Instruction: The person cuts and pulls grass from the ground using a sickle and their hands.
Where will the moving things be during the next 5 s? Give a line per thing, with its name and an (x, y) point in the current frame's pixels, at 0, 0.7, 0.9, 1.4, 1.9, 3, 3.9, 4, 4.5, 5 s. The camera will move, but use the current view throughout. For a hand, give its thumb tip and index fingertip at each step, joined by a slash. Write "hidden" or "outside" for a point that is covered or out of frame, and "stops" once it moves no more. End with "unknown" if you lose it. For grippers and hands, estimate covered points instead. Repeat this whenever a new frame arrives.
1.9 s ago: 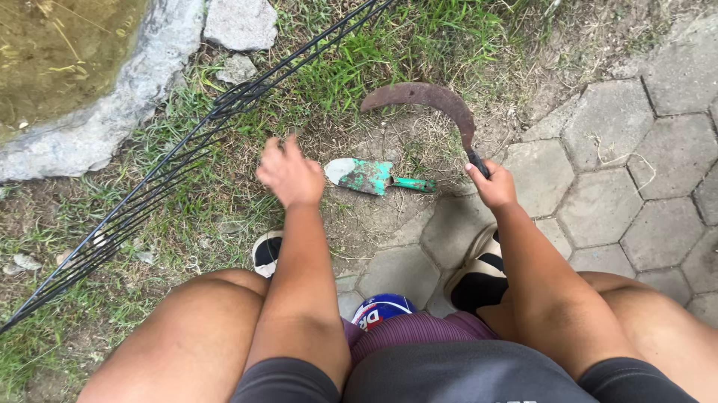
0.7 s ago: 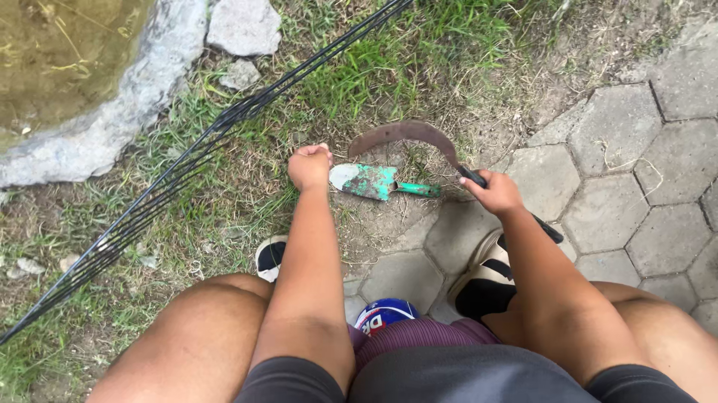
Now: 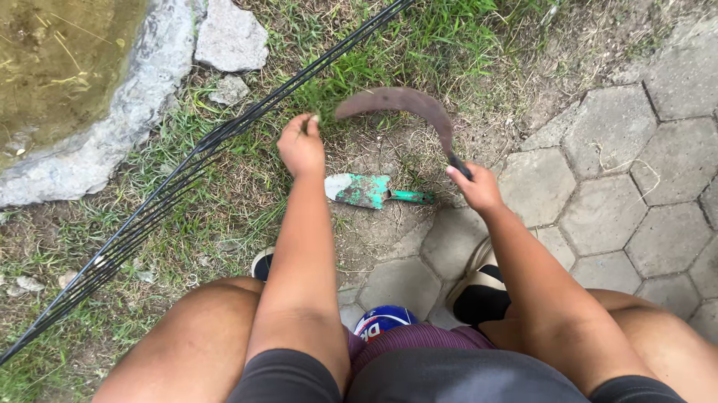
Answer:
rusty sickle with black handle: (434, 112) (417, 133) (430, 118) (443, 109) (439, 107) (398, 113) (415, 121) (427, 125) (435, 116) (421, 119)
left hand: (315, 122)/(314, 118) (306, 136)/(303, 135) (286, 144)/(281, 150) (316, 110)/(296, 83) (318, 98)/(304, 88) (313, 115)/(311, 114) (309, 129)/(306, 126) (306, 129)/(302, 127) (285, 174)/(278, 174) (294, 200)/(281, 173)
right hand: (449, 170)/(456, 178) (439, 183)/(454, 192) (447, 174)/(456, 184) (454, 171)/(461, 184) (450, 168)/(460, 181) (410, 164)/(427, 171) (430, 166)/(446, 166) (444, 167)/(458, 168) (452, 172)/(467, 180) (452, 188)/(478, 183)

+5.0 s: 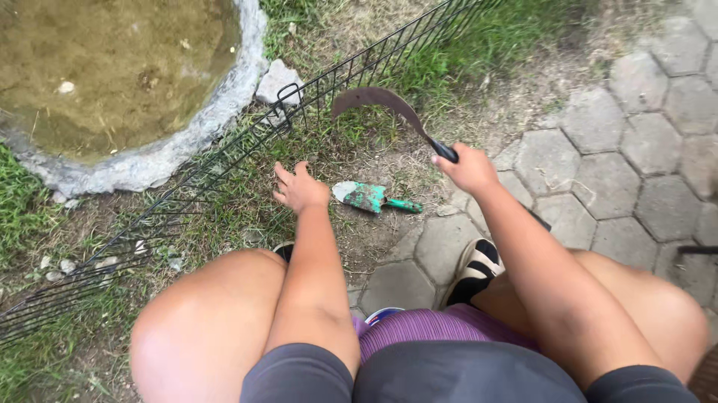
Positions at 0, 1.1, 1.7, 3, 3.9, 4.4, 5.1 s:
rusty sickle with black handle: (408, 113) (394, 154) (373, 144) (448, 144) (405, 137) (408, 142) (399, 144)
left hand: (315, 186)/(307, 164) (303, 144)/(289, 143) (302, 171)/(303, 171) (337, 146)/(344, 157) (343, 155)/(347, 161) stops
right hand: (433, 159)/(452, 161) (409, 197)/(416, 201) (390, 182)/(404, 188) (450, 193)/(457, 206) (421, 174)/(426, 183) (421, 179)/(428, 192) (415, 177)/(422, 186)

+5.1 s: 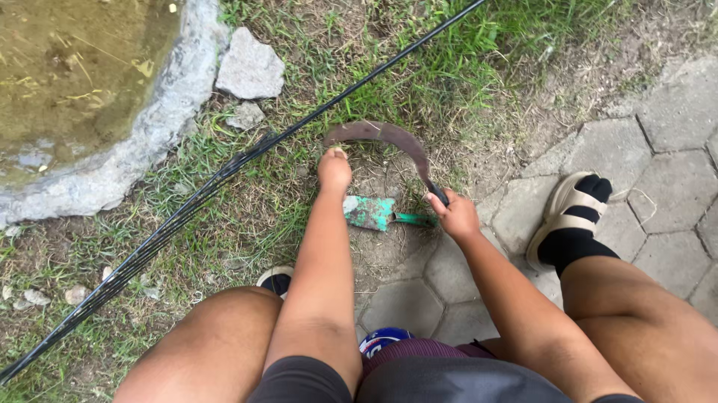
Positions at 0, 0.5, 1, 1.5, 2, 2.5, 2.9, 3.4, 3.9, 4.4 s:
rusty sickle with black handle: (412, 147) (425, 162) (464, 143) (457, 139) (441, 133) (419, 135) (415, 149) (441, 146) (451, 147) (441, 141)
left hand: (337, 149)/(343, 155) (324, 153)/(328, 157) (333, 172)/(320, 150) (351, 126)/(328, 88) (337, 132)/(337, 126) (337, 133)/(336, 130) (332, 139)/(331, 136) (311, 170)/(311, 167) (324, 191)/(313, 192) (331, 133)/(313, 104)
right hand: (429, 196)/(437, 202) (444, 209)/(452, 213) (466, 205)/(469, 218) (458, 197)/(460, 209) (447, 192)/(451, 205) (428, 191)/(436, 204) (426, 198)/(437, 211) (451, 203)/(457, 218) (454, 208)/(459, 224) (443, 200)/(449, 212)

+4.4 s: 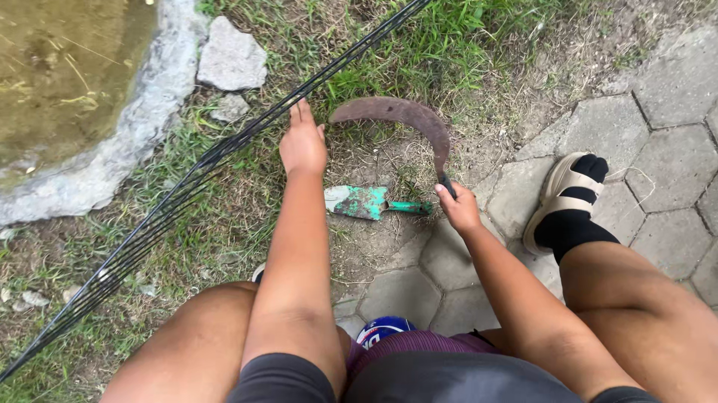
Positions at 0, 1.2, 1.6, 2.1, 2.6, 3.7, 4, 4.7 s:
rusty sickle with black handle: (433, 128) (425, 126) (415, 123) (383, 141) (415, 142) (473, 114) (465, 112) (464, 114)
left hand: (319, 124)/(299, 94) (321, 118)/(320, 106) (315, 127)/(311, 125) (313, 133)/(310, 131) (308, 149)/(304, 150) (350, 126)/(324, 101) (358, 114)/(327, 93) (371, 101)/(360, 90)
right hand: (437, 188)/(443, 200) (431, 185)/(436, 195) (423, 179)/(431, 188) (404, 178)/(422, 181) (435, 187)/(446, 187) (465, 183)/(468, 193) (460, 177)/(464, 188) (459, 178)/(463, 187)

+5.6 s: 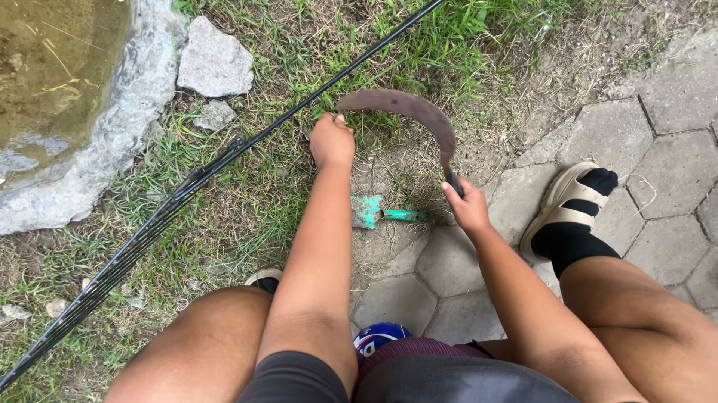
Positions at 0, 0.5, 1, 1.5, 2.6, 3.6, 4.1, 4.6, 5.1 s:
rusty sickle with black handle: (438, 122) (421, 126) (410, 131) (426, 147) (472, 117) (518, 158) (479, 71) (481, 90) (464, 86)
tuft of green grass: (337, 114) (339, 118) (338, 123) (328, 136) hidden hidden hidden hidden hidden
left hand: (337, 117)/(337, 121) (338, 121)/(339, 122) (339, 127)/(338, 127) (320, 134)/(323, 132) (308, 215)/(297, 194) (348, 220)/(347, 204) (350, 191)/(346, 179) (367, 144)/(356, 144) (358, 142)/(365, 146)
right hand: (443, 185)/(448, 193) (428, 186)/(437, 194) (424, 191)/(433, 195) (437, 204)/(446, 211) (469, 205)/(479, 208) (608, 215)/(666, 179) (518, 128)/(538, 127) (513, 148)/(529, 151) (497, 145)/(514, 149)

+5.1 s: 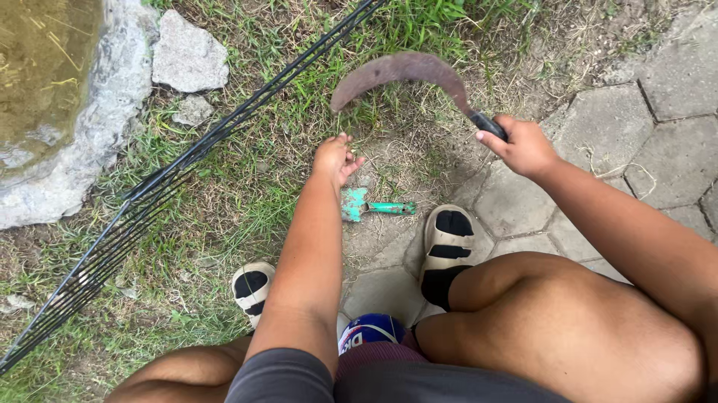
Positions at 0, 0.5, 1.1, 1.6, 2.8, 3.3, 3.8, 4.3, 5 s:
rusty sickle with black handle: (444, 76) (404, 91) (450, 90) (461, 92) (501, 62) (433, 72) (414, 78) (450, 74) (435, 85)
left hand: (343, 134)/(351, 138) (332, 141)/(334, 138) (325, 174)/(333, 175) (306, 173)/(295, 167) (319, 99)/(313, 85) (326, 104)/(327, 108) (327, 96)/(328, 104) (318, 135)/(317, 138) (304, 127)/(283, 117)
right hand: (478, 136)/(497, 140) (447, 143)/(463, 139) (490, 141)/(505, 136) (500, 143)/(515, 138) (521, 127)/(536, 132) (460, 139)/(477, 137) (448, 137)/(464, 132) (478, 139)/(492, 139) (468, 149)/(485, 147)

